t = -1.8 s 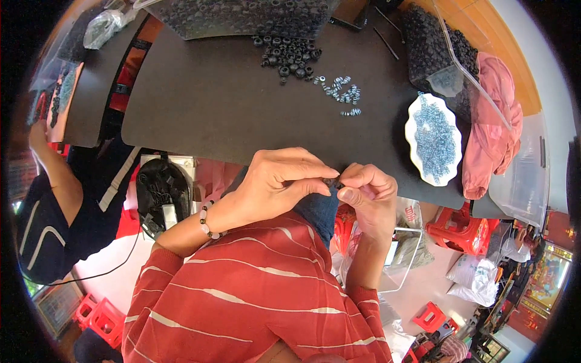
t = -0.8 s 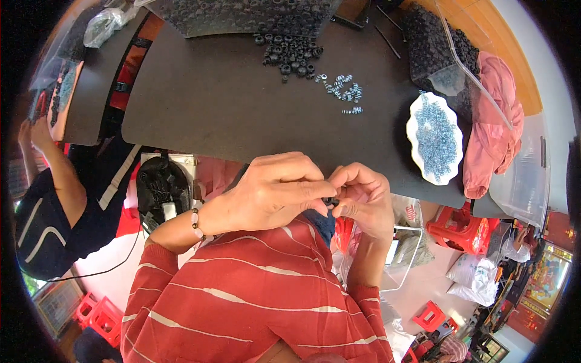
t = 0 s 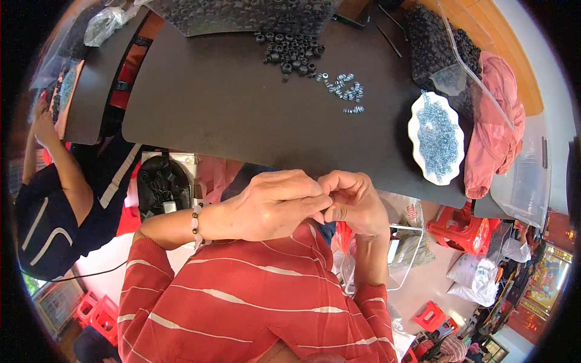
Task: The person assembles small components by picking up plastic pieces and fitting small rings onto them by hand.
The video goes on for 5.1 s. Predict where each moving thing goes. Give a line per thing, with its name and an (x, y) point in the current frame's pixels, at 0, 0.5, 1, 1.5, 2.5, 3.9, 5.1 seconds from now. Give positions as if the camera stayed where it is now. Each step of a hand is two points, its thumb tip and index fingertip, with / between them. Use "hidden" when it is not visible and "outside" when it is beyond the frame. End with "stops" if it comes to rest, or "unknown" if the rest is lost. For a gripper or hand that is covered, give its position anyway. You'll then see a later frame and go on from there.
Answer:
black plastic round housing: (323, 211) (326, 189) (328, 194) (327, 190) (323, 177) (326, 187) (335, 206)
small black plastic plug: (334, 194) (333, 189) (335, 193) (334, 188) (333, 178) (331, 187) hidden
left hand: (305, 210)/(329, 202) (320, 199)/(332, 177) (321, 203)/(332, 185) (318, 191)/(327, 181) (317, 186)/(324, 167) (319, 191)/(328, 178) (324, 203)/(341, 192)
right hand: (326, 220)/(322, 199) (343, 192)/(324, 178) (345, 193)/(322, 183) (342, 185)/(319, 180) (342, 183)/(337, 162) (335, 189)/(336, 191) (352, 205)/(332, 196)

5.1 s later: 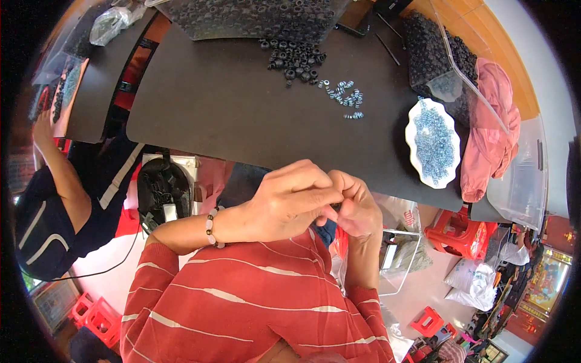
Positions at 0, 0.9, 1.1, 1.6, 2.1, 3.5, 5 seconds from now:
black plastic round housing: hidden hidden hidden hidden (314, 81) (304, 135) (294, 147)
small silver-blue coil spring: (348, 117) (348, 117) (348, 117) hidden hidden (347, 116) (299, 148)
left hand: (325, 204)/(341, 193) (327, 177)/(330, 160) (303, 152)/(306, 148) (293, 145)/(294, 146) (292, 138)/(298, 134) (300, 141)/(309, 126) (290, 152)/(298, 139)
right hand: (352, 205)/(332, 197) (343, 164)/(338, 160) (466, 78)/(461, 72) (333, 86)/(334, 68) (315, 89)/(319, 78) (353, 122)/(355, 114) (335, 94)/(335, 83)

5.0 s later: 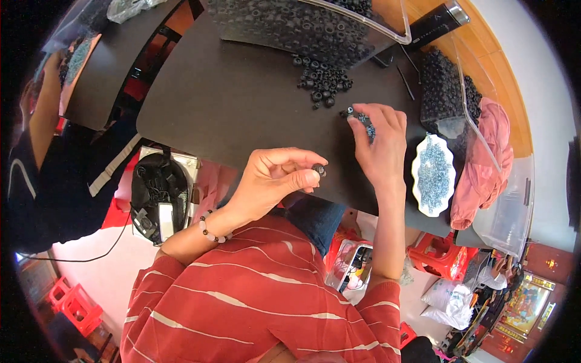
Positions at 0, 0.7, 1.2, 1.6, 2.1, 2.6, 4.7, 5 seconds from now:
black plastic round housing: (319, 171) (324, 169) (340, 188) (338, 197) (336, 200) (339, 205) hidden hidden
small black plastic plug: (344, 113) (362, 155) (359, 191) (347, 198) (344, 201) (345, 206) hidden hidden
small silver-blue coil spring: (323, 172) (329, 172) (342, 189) hidden hidden hidden hidden hidden
left hand: (315, 176)/(323, 163) (321, 175)/(327, 164) (335, 197)/(344, 180) (332, 202)/(342, 189) (330, 203)/(342, 192) (327, 205)/(348, 197) (335, 181)/(344, 168) (317, 161)/(325, 154)
right hand: (357, 122)/(359, 112) (369, 157)/(356, 146) (371, 191)/(360, 188) (353, 199)/(351, 198) (348, 204)/(348, 200) (353, 207)/(344, 200) (416, 144)/(405, 141) (462, 88)/(461, 82)

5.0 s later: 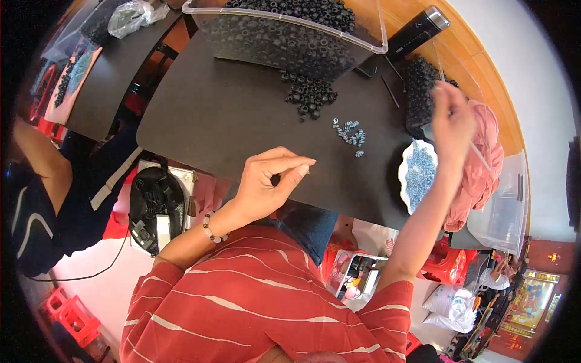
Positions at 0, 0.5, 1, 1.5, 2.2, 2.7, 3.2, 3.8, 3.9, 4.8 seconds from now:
handful of black plastic pieces: hidden hidden hidden hidden (389, 81) (342, 99) (302, 118) (295, 129) (304, 132) (313, 131)
left hand: (303, 170)/(311, 163) (301, 167)/(309, 163) (301, 170)/(309, 163) (302, 164)/(309, 158) (266, 127)/(274, 107) (284, 128)/(280, 99) (266, 127)/(279, 102) (258, 127)/(275, 102) (260, 127)/(274, 102) (318, 176)/(318, 132)
right hand: (441, 91)/(440, 85) (348, 5)/(338, 16) (302, 37)/(308, 44) (308, 11)/(330, 28) (401, 48)/(386, 69) (281, 128)/(293, 128) (284, 130)/(287, 118) (301, 121)/(301, 94) (329, 108)/(321, 90) (354, 156)/(354, 149)

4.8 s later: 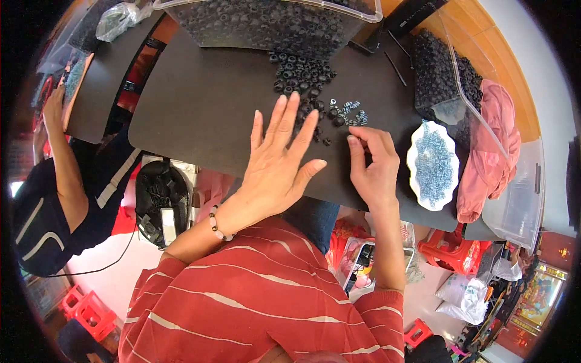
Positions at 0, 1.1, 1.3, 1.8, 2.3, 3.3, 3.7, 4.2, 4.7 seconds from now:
black plastic round housing: hidden (335, 175) hidden hidden hidden hidden (342, 115) (344, 128) (347, 142)
small silver-blue coil spring: (360, 136) (360, 136) (360, 136) (359, 137) (362, 132) (368, 124) (365, 123) (354, 124) (353, 137)
left hand: (317, 163)/(313, 115) (323, 184)/(330, 162) (323, 181)/(332, 164) (317, 169)/(330, 163) (336, 177)/(339, 166) (361, 134)/(351, 131) (348, 121)/(343, 113) (348, 134)/(343, 125) (344, 150)/(350, 137)
right hand: (357, 140)/(356, 132) (339, 181)/(347, 167) (331, 186)/(330, 172) (370, 144)/(369, 134) (371, 139)/(373, 135) (373, 127)/(364, 131) (371, 129)/(371, 128) (358, 130)/(362, 129) (358, 141)/(361, 140)

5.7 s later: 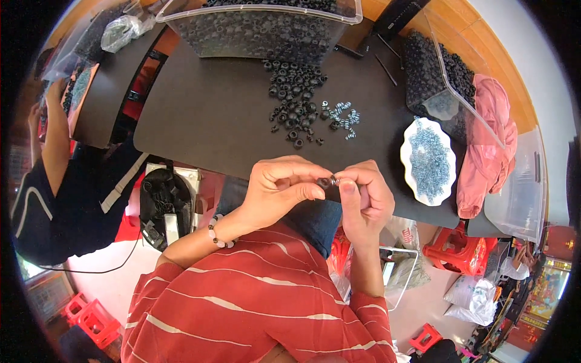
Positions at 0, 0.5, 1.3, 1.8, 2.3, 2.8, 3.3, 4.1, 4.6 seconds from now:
black plastic round housing: (323, 183) (320, 188) (303, 179) (307, 175) (316, 183) (318, 193) (316, 209) (325, 196) (319, 198)
small silver-blue coil spring: (333, 181) (323, 189) (306, 180) (311, 176) (319, 183) hidden hidden hidden hidden
small black plastic plug: (320, 142) (320, 142) (320, 142) (339, 162) (330, 187) (324, 194) (321, 208) (330, 195) hidden
left hand: (318, 193)/(324, 171) (313, 193)/(317, 183) (299, 186)/(303, 171) (302, 183)/(308, 169) (311, 192)/(317, 177) (313, 199)/(320, 186) (304, 208)/(321, 198) (317, 201)/(324, 186) (314, 203)/(323, 188)
right hand: (340, 180)/(341, 178) (328, 193)/(332, 182) (326, 152)/(329, 139) (344, 165)/(340, 158) (343, 185)/(335, 182) (328, 197)/(330, 191) (330, 210)/(312, 201) (351, 190)/(319, 186) (329, 195)/(316, 195)

